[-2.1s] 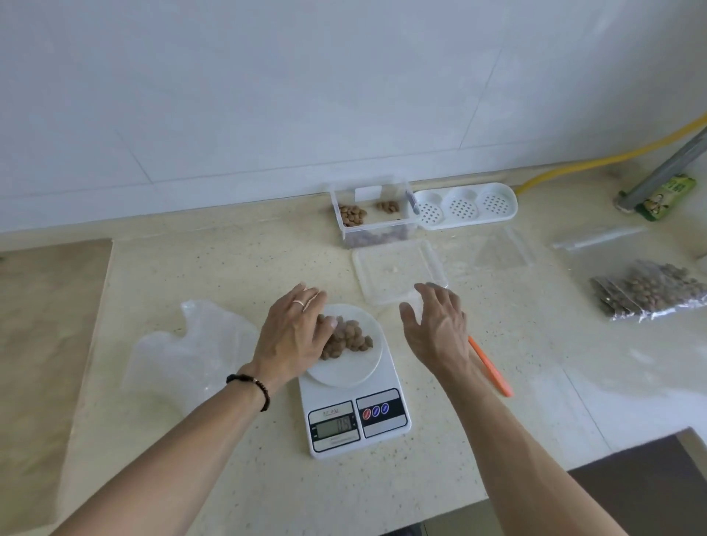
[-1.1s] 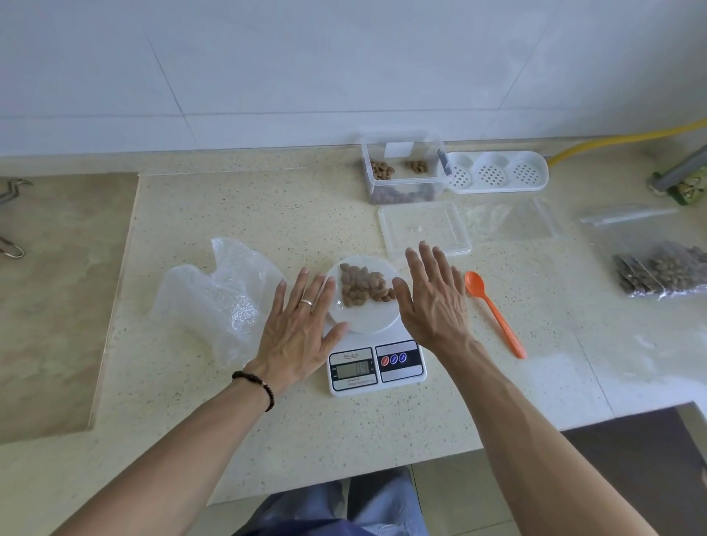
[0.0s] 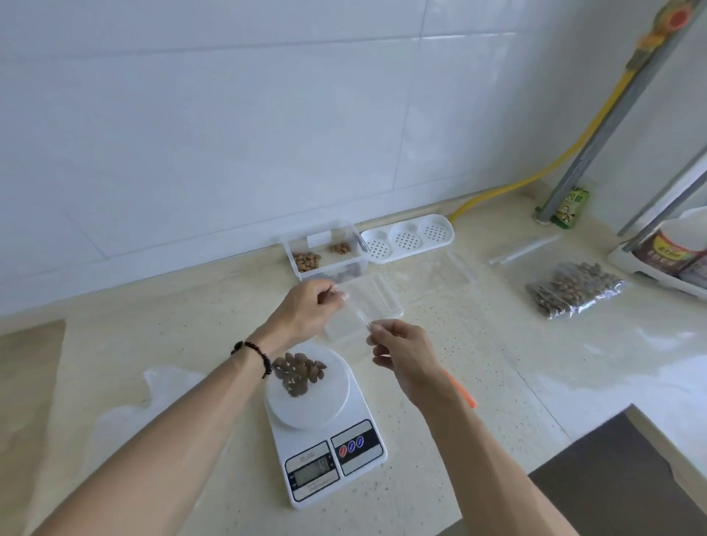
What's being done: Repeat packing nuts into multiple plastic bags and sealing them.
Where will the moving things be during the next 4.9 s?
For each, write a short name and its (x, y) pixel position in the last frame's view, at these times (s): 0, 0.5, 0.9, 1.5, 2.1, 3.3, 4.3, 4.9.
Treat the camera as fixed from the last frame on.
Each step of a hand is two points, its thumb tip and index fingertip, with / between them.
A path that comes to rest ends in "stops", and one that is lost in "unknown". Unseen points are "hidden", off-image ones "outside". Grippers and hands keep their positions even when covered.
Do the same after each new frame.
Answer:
clear zip bag of nuts: (323, 349) (324, 304) (311, 308) (300, 318) (315, 306) (333, 293) (408, 267) (555, 240)
left hand: (345, 292)/(324, 311) (296, 241)/(300, 264) (296, 224)/(302, 245) (309, 241)/(310, 254) (321, 232)/(319, 244) (336, 236)/(335, 247) (394, 216)/(398, 225) (529, 208)/(524, 218)
right hand: (371, 329)/(367, 332) (361, 263)/(358, 280) (357, 236)/(354, 258) (320, 248)/(322, 260) (348, 241)/(352, 264) (346, 243)/(355, 256) (446, 221)/(438, 228) (573, 273)/(585, 278)

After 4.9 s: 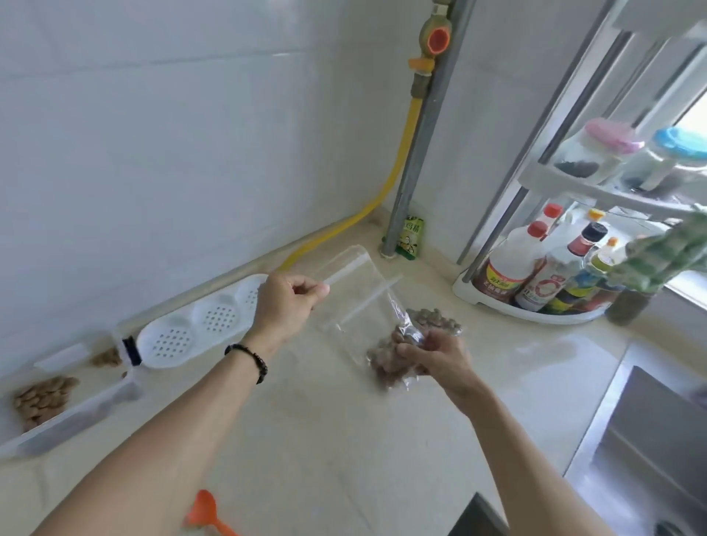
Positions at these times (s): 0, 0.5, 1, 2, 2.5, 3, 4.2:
clear zip bag of nuts: (368, 318) (406, 321) (393, 333) stops
clear zip bag: hidden hidden hidden (266, 358) (77, 523) outside outside
left hand: (328, 285)/(321, 302) (391, 288)/(375, 291) (365, 288)/(345, 293) (238, 371)/(234, 344) (31, 494)/(63, 471) outside outside
right hand: (394, 355)/(410, 356) (449, 319)/(465, 321) (435, 303)/(446, 302) (297, 343)/(292, 326) (170, 453)/(152, 424) outside outside

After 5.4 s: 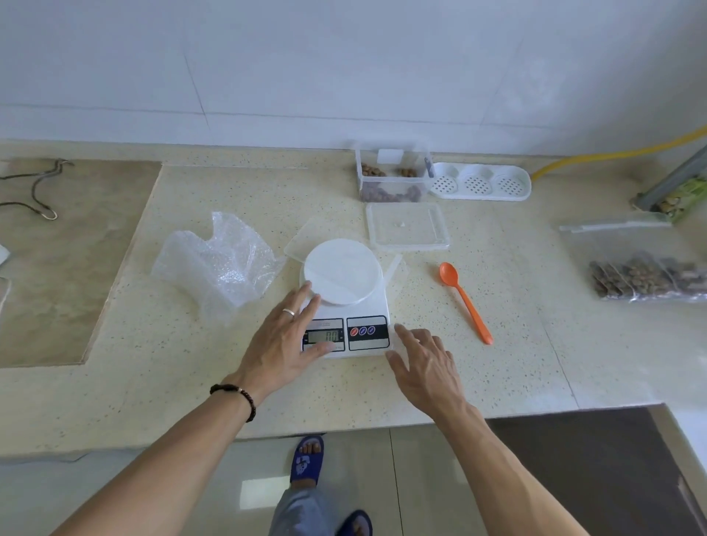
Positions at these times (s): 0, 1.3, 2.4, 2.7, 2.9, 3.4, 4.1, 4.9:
clear zip bag: (346, 261) (374, 251) (397, 175) (400, 154) (393, 149) (359, 164) (358, 154) (371, 140)
orange plastic spoon: (465, 301) (417, 262) (452, 149) (424, 144) (421, 144) (426, 161) (407, 172) (407, 116)
left hand: (335, 340)/(315, 291) (390, 233)/(384, 237) (366, 161)/(360, 168) (410, 198)/(411, 129) (404, 177)/(403, 130) (371, 188)/(361, 156) (372, 178)/(356, 149) (387, 161)/(363, 125)
right hand: (390, 346)/(398, 319) (401, 273)/(400, 274) (444, 171)/(438, 166) (419, 161)/(417, 160) (412, 156)/(411, 158) (436, 154)/(441, 145) (424, 164)/(421, 164) (425, 105)/(423, 106)

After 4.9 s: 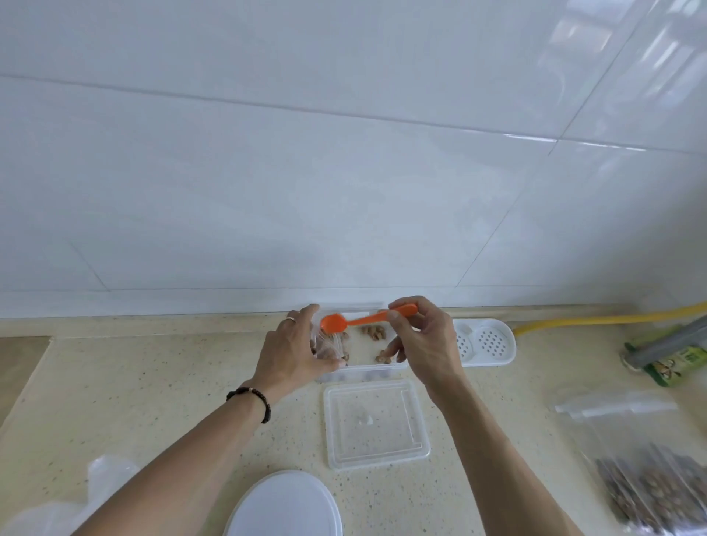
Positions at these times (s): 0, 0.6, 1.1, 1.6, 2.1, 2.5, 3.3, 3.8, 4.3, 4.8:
clear zip bag: (324, 345) (305, 344) (304, 343) (307, 344) (305, 340) (306, 342) (310, 340) (308, 343) (318, 339) (323, 343)
orange plastic spoon: (369, 319) (376, 348) (376, 345) (351, 326) (385, 330) (364, 341) (368, 317) (363, 357) (387, 341) (371, 317)
left hand: (347, 359)/(317, 304) (320, 364)/(303, 312) (322, 364)/(302, 310) (324, 362)/(303, 314) (323, 362)/(302, 309) (324, 364)/(301, 309) (325, 364)/(304, 311) (325, 364)/(308, 306) (327, 361)/(315, 306) (341, 356)/(319, 299)
right hand: (391, 313)/(389, 314) (394, 342)/(391, 343) (399, 344)/(395, 345) (370, 318)/(369, 319) (403, 326)/(400, 328) (385, 339)/(381, 341) (391, 315)/(390, 313) (383, 350)/(380, 350) (414, 343)/(408, 343) (392, 316)/(389, 315)

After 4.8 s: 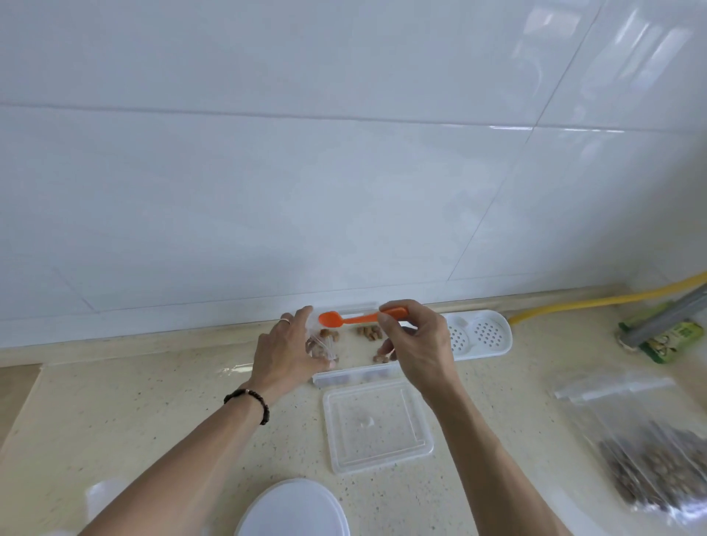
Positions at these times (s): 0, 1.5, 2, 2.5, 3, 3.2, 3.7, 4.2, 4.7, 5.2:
clear zip bag: (318, 348) (385, 479) (332, 503) (318, 521) (303, 534) (303, 534) (303, 534) (303, 534) (337, 528) (339, 479)
orange plastic spoon: (362, 318) outside stops
left hand: (337, 359)/(310, 304) outside/(377, 408) (295, 488)/(290, 505) (294, 478)/(296, 475) outside/(260, 474) outside/(245, 497) outside/(253, 505) (360, 530)/(359, 459) (385, 482)/(386, 475) (331, 426)/(332, 433)
right hand: (383, 315)/(380, 315) (418, 474)/(413, 478) (409, 465)/(403, 476) outside/(404, 534) (331, 529)/(358, 472) outside/(342, 471) outside/(352, 480) outside outside (379, 501)/(372, 524)

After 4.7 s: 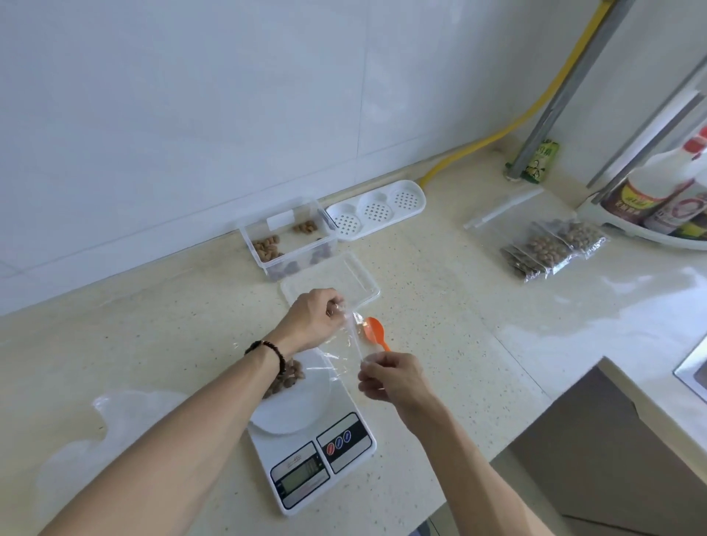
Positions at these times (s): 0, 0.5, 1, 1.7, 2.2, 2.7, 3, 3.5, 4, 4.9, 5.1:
clear zip bag: (317, 356) (296, 296) (284, 308) (297, 309) (325, 302) (390, 269) (447, 251) (527, 200) (523, 230) stops
left hand: (343, 311)/(343, 309) (274, 256)/(277, 262) (277, 244)/(278, 257) (301, 246)/(298, 263) (324, 240)/(324, 252) (387, 226)/(387, 238) (436, 198)/(442, 205) (508, 160)/(509, 174) (505, 196)/(503, 205) (406, 257)/(377, 251) (353, 285)/(315, 278)
right hand: (363, 367)/(361, 371) (329, 296)/(327, 309) (321, 272)/(320, 283) (330, 262)/(330, 274) (349, 252)/(359, 257) (418, 223)/(416, 239) (475, 195)/(479, 214) (552, 219)/(559, 221) (558, 231)/(563, 231) (430, 243)/(429, 218) (379, 266)/(375, 238)

